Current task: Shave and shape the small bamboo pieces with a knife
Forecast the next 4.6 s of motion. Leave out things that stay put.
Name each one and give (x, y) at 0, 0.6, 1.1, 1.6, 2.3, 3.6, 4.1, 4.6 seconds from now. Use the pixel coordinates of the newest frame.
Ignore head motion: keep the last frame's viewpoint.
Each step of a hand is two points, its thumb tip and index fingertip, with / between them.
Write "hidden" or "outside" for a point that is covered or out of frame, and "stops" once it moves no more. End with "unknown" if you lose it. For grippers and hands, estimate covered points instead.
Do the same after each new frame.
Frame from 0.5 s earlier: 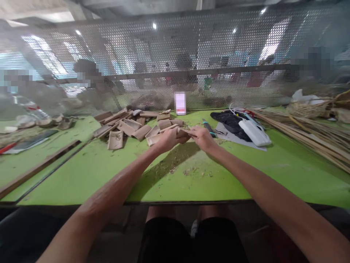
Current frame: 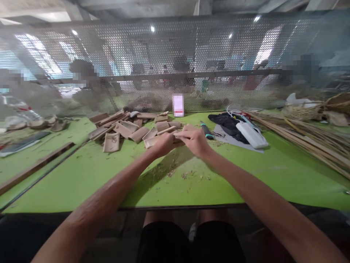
small gray sandpaper piece: (180, 135) (183, 138) (186, 137) (192, 134) (187, 137) (188, 136) (199, 143) (190, 130)
left hand: (185, 142)/(179, 141) (184, 143)/(178, 142) (183, 145)/(178, 142) (179, 142)/(178, 138) (177, 142)/(180, 136) (178, 140)/(178, 132) (183, 136)/(185, 128) (186, 144)/(188, 132)
right hand: (182, 135)/(178, 136) (182, 137)/(181, 139) (182, 140)/(182, 141) (191, 136)/(190, 135) (186, 137)/(182, 139) (188, 137)/(183, 135) (189, 129)/(184, 124) (187, 129)/(180, 124)

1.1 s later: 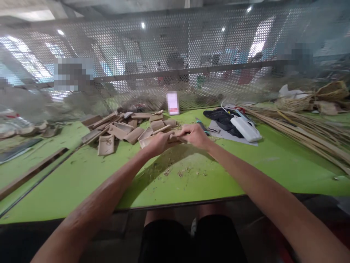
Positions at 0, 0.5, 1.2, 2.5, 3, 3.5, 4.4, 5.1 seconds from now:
small gray sandpaper piece: (180, 135) (187, 131) (182, 135) (182, 134) (193, 141) (183, 128) (175, 131) (187, 140)
left hand: (178, 143)/(173, 141) (174, 141)/(173, 137) (171, 140)/(174, 135) (172, 138)/(172, 131) (177, 134)/(178, 126) (180, 142)/(182, 130) (180, 141)/(182, 134) (180, 143)/(176, 137)
right hand: (176, 138)/(177, 139) (186, 134)/(185, 133) (180, 136)/(177, 137) (182, 135)/(178, 133) (182, 127)/(177, 122) (180, 127)/(172, 123) (176, 131)/(169, 121) (180, 131)/(182, 134)

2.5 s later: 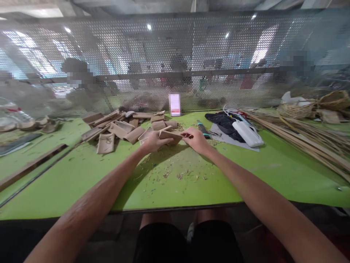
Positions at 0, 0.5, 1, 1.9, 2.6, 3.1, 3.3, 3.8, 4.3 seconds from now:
small gray sandpaper piece: (183, 136) (194, 143) (184, 130) (176, 133) (188, 143) (177, 139) (173, 136) stops
left hand: (173, 140)/(173, 132) (178, 136)/(180, 128) (181, 144)/(183, 132) (181, 143)/(183, 136) (180, 145)/(177, 139) (178, 138)/(178, 135) (178, 137)/(178, 135) (179, 140)/(182, 135) (179, 141)/(182, 135)
right hand: (183, 137)/(179, 135) (184, 129)/(179, 123) (182, 129)/(174, 124) (178, 132)/(171, 122) (181, 133)/(183, 136) (174, 138)/(166, 129) (173, 137)/(165, 127) (174, 135)/(168, 125) (174, 135)/(167, 125)

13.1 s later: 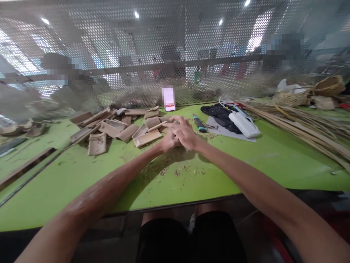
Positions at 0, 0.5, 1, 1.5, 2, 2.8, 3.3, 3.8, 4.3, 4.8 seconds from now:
small gray sandpaper piece: (176, 127) (177, 131) (181, 125) (176, 129) (173, 128) (176, 127) (177, 126) (175, 129) (180, 125) (185, 123)
right hand: (172, 129)/(161, 126) (174, 128)/(162, 123) (179, 123)/(171, 117) (177, 129)/(168, 120) (174, 128)/(167, 119) (176, 128)/(169, 121) (177, 128)/(170, 123) (174, 129)/(166, 124) (180, 123)/(174, 119) (182, 120)/(178, 125)

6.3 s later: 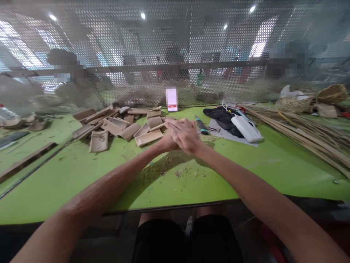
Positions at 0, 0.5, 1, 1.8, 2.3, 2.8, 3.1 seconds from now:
left hand: (185, 138)/(185, 137) (185, 144)/(191, 142) (186, 142)/(189, 142) (185, 143)/(191, 140) (185, 144)/(190, 142) (187, 142)/(190, 143) (185, 142)/(191, 139)
right hand: (175, 129)/(167, 120) (176, 126)/(167, 114) (178, 127)/(168, 116) (177, 126)/(169, 118) (178, 124)/(171, 120) stops

